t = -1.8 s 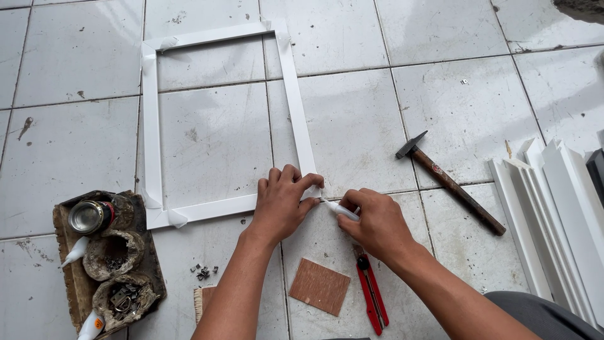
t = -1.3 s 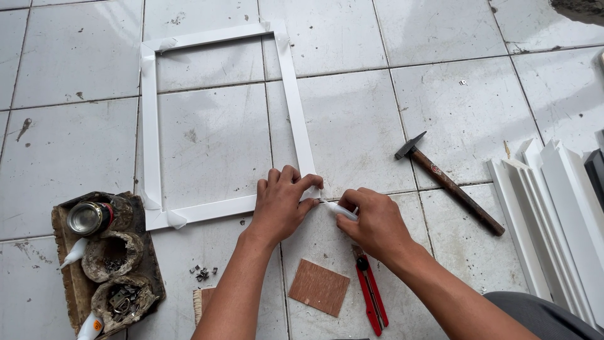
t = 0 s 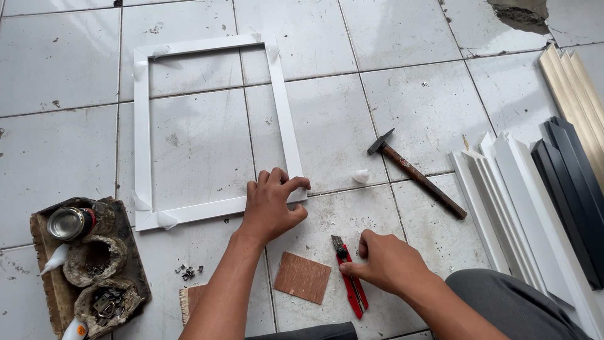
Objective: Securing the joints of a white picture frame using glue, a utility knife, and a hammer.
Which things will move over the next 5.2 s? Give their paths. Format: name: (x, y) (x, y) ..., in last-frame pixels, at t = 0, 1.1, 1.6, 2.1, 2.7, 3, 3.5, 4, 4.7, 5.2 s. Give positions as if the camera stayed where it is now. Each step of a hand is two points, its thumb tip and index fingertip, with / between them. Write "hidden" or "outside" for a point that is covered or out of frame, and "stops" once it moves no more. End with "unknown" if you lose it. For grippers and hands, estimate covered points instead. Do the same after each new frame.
red utility knife: (350, 277) (351, 239) (350, 239) (347, 227) (310, 237) (310, 235) (310, 235) (310, 235) (307, 231) (359, 261)
left hand: (296, 207)/(307, 189) (317, 203)/(307, 186) (309, 199)/(306, 187) (247, 154)/(264, 183) (304, 181)/(296, 178) (300, 177)/(297, 178) (300, 176)/(297, 178) (301, 177)/(297, 177) (302, 175)/(299, 177) (295, 209)/(288, 180)
right hand: (341, 269)/(366, 259) (337, 227)/(351, 222) (336, 227)/(351, 222) (343, 213)/(351, 212) (315, 211)/(313, 232) (313, 210)/(314, 232) (315, 208)/(314, 231) (316, 208)/(314, 230) (309, 208)/(311, 231) (344, 250)/(365, 237)

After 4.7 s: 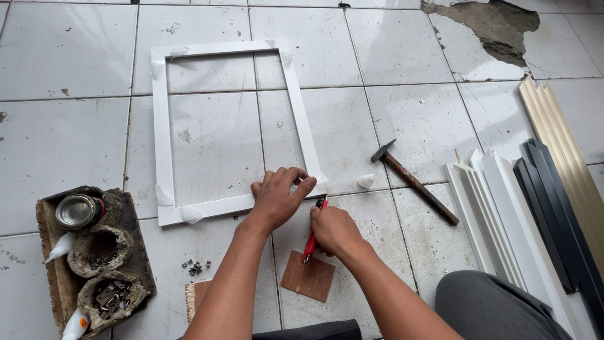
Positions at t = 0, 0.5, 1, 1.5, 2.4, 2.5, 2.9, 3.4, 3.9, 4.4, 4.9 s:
white picture frame: (234, 130) (234, 130) (248, 159) (261, 247) (253, 269) (251, 256) (332, 131) (445, 92) (473, 193) (469, 199) (467, 168)
red utility knife: (314, 230) (365, 258) (375, 265) (387, 312) stops
left hand: (316, 175)/(308, 178) (303, 209)/(296, 182) (279, 243)/(293, 215) outside/(275, 320) outside/(255, 319) outside/(257, 326) outside/(250, 316) (315, 338)/(257, 292) (333, 319)/(325, 275) (325, 296)/(306, 275) (329, 273)/(309, 256)
right hand: (315, 209)/(315, 231) (351, 248)/(369, 238) (375, 221)/(365, 226) (345, 285)/(338, 263) (329, 329)/(330, 309) outside/(331, 314) (349, 319)/(336, 260) (341, 314)/(350, 290) (346, 298)/(367, 299) (334, 317)/(350, 315) (371, 185)/(378, 169)

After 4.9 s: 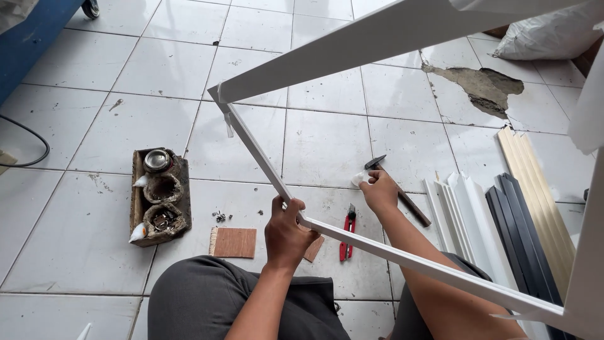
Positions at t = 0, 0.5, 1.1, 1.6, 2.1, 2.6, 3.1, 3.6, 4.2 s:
white picture frame: (415, 156) (419, 174) (427, 194) (419, 202) (416, 203) (417, 202) (417, 204) (422, 209) (411, 178)
small white glue bottle: (361, 178) (354, 190) (341, 243) (335, 240) (335, 238) (335, 237) (334, 238) (361, 202) (372, 217)
left hand: (316, 229)/(302, 210) (319, 232)/(306, 214) (313, 254)/(302, 235) (314, 250)/(301, 233) (316, 249)/(303, 233) (316, 248)/(304, 232) (316, 250)/(304, 233) (315, 253)/(303, 236) (311, 250)/(297, 233)
right hand: (362, 185)/(370, 175) (349, 195)/(343, 193) (331, 252)/(324, 242) (325, 251)/(320, 243) (324, 249)/(320, 240) (325, 248)/(321, 240) (325, 248)/(321, 240) (354, 202)/(354, 195) (383, 225)/(392, 204)

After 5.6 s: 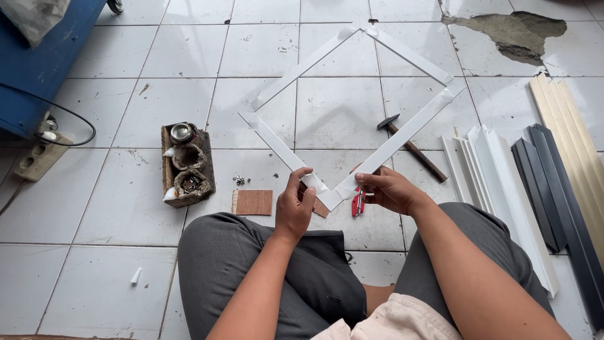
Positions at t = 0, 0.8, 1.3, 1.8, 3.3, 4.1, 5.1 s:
white picture frame: (349, 110) (344, 108) (347, 104) (423, 71) (275, 121) stops
small white glue bottle: hidden hidden hidden hidden (388, 173) (359, 190) (357, 188)
left hand: (309, 190)/(309, 170) (318, 182)/(305, 172) (320, 180)/(305, 169) (334, 184)/(332, 160) (286, 173)/(283, 164) stops
right hand: (354, 178)/(355, 175) (350, 182)/(351, 177) (350, 180)/(350, 175) (342, 169)/(352, 165) (381, 181)/(393, 163) (349, 199)/(351, 191) (345, 197)/(347, 188)

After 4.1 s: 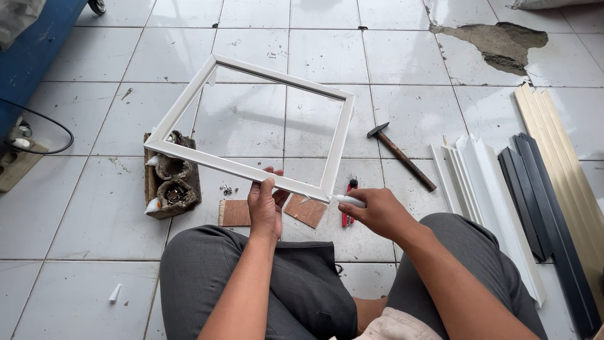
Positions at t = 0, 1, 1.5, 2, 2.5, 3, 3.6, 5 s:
white picture frame: (259, 127) (261, 128) (261, 128) (260, 130) (265, 129) (264, 127) (260, 119) (318, 119)
small white glue bottle: (351, 200) (349, 198) (349, 198) (373, 171) (381, 184) stops
left hand: (274, 181)/(270, 170) (274, 181)/(271, 170) (275, 181)/(271, 170) (271, 180)/(268, 170) (273, 180)/(270, 169) (276, 180)/(273, 169) (277, 178)/(273, 166) (297, 185)/(295, 186)
right hand: (341, 210)/(343, 201) (337, 208)/(339, 198) (338, 208)/(340, 199) (368, 168)/(362, 171) (380, 193)/(385, 175) (327, 182)/(347, 177) (324, 188)/(350, 183) (350, 166)/(337, 164)

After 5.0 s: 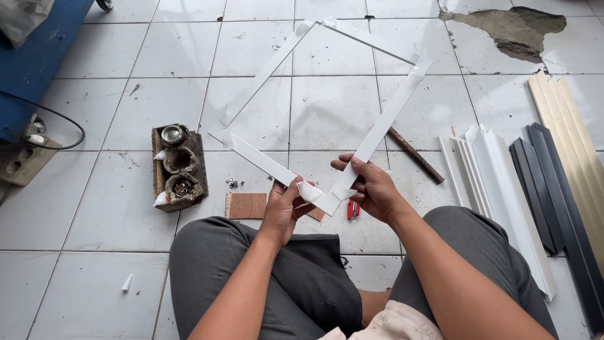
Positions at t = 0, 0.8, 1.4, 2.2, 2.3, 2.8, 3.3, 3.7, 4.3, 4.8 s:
white picture frame: (323, 111) (333, 118) (296, 132) (298, 125) (294, 123) (316, 100) (307, 117) (313, 109) (318, 90) (278, 106)
left hand: (302, 178)/(300, 179) (311, 197)/(314, 185) (249, 175)/(257, 174) (293, 178)/(293, 173) (286, 177)/(288, 173) (308, 177)/(310, 160) (252, 159)/(264, 169) (305, 177)/(308, 172) (300, 172)/(302, 168) (284, 172)/(284, 168)
right hand: (355, 159)/(342, 157) (366, 155)/(353, 156) (364, 175)/(352, 164) (360, 161)/(354, 155) (359, 164)/(351, 159) (335, 168)/(336, 161) (417, 132)/(376, 141) (361, 156)/(352, 150) (353, 159)/(347, 152) (335, 185)/(342, 157)

